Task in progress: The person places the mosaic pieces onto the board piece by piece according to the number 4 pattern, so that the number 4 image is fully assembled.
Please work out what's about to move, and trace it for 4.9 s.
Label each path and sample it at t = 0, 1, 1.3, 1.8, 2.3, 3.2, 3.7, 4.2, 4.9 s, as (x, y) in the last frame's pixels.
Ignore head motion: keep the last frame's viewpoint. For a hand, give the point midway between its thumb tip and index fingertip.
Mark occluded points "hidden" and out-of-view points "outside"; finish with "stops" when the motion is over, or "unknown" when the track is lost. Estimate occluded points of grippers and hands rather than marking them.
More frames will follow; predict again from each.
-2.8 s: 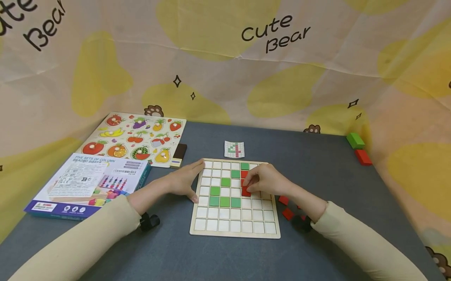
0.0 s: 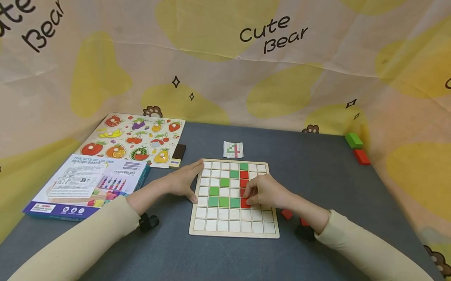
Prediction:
red square mosaic tile: hidden (300, 204) (296, 194) (257, 204) (245, 214) stops
red square mosaic tile: (287, 214) (287, 214) (287, 214) (287, 214) (287, 214) (286, 213) (276, 201) (250, 217) (247, 226)
right hand: (243, 204) (298, 205) (294, 194) (254, 203) (244, 214) (285, 217) (275, 203) (249, 215) (253, 219)

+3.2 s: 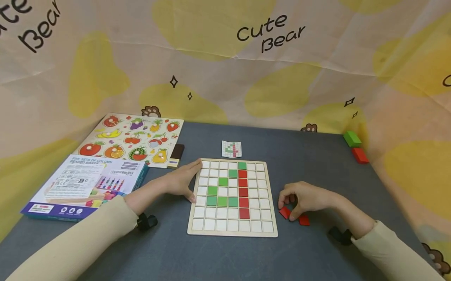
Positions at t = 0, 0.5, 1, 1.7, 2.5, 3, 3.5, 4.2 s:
red square mosaic tile: (285, 212) (274, 200) (248, 216) (245, 226) stops
red square mosaic tile: (304, 220) (304, 220) (304, 220) (303, 220) (303, 220) (300, 218) (268, 193) (254, 202)
right hand: (283, 216) (273, 202) (247, 214) (251, 218) (299, 221) (297, 219) (267, 194) (252, 202)

